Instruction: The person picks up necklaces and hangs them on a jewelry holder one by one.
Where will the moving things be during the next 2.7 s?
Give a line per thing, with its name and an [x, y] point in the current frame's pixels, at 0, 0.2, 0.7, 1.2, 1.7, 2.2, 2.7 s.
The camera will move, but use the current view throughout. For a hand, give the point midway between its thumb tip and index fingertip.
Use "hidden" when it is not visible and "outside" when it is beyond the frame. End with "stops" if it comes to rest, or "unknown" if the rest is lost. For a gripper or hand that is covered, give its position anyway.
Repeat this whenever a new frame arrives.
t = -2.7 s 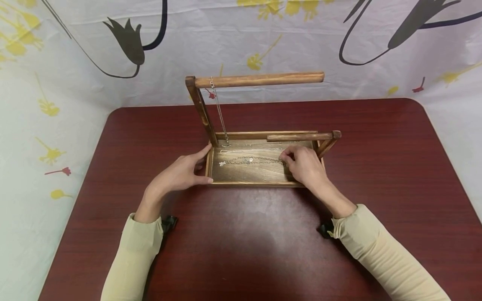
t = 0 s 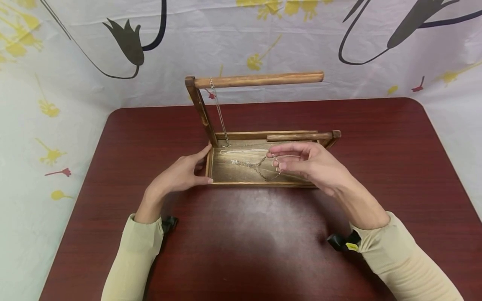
chunky silver chain necklace with charms: [258, 166] [262, 163] [268, 159] [275, 160] [283, 154] [286, 145] [295, 132]
right hand: [278, 159] [279, 156] [282, 150] [284, 145] [294, 135] [300, 123] [312, 105]

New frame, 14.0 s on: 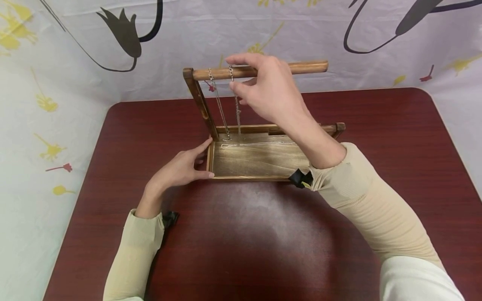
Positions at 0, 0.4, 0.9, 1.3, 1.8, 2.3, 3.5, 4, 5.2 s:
right hand: [234, 72] [238, 72] [248, 73] [257, 73] [272, 86] [291, 93] [298, 138] [293, 147] [288, 145]

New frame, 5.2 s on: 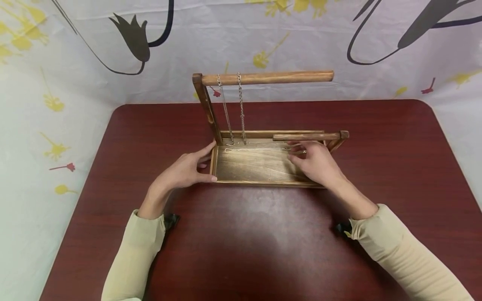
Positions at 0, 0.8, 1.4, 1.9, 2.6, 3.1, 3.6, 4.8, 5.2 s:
thin silver chain necklace: [265, 148] [265, 148] [265, 148] [260, 148] [259, 150] [259, 151] [262, 152] [273, 159] [278, 165]

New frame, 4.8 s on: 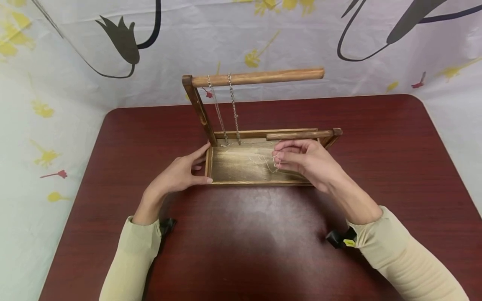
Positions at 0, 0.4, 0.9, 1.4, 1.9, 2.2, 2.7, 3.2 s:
thin silver chain necklace: [264, 159] [268, 165] [273, 166] [276, 164] [279, 158] [288, 152] [292, 144] hidden
right hand: [280, 153] [281, 156] [284, 149] [287, 146] [292, 137] [298, 131] [307, 121] unknown

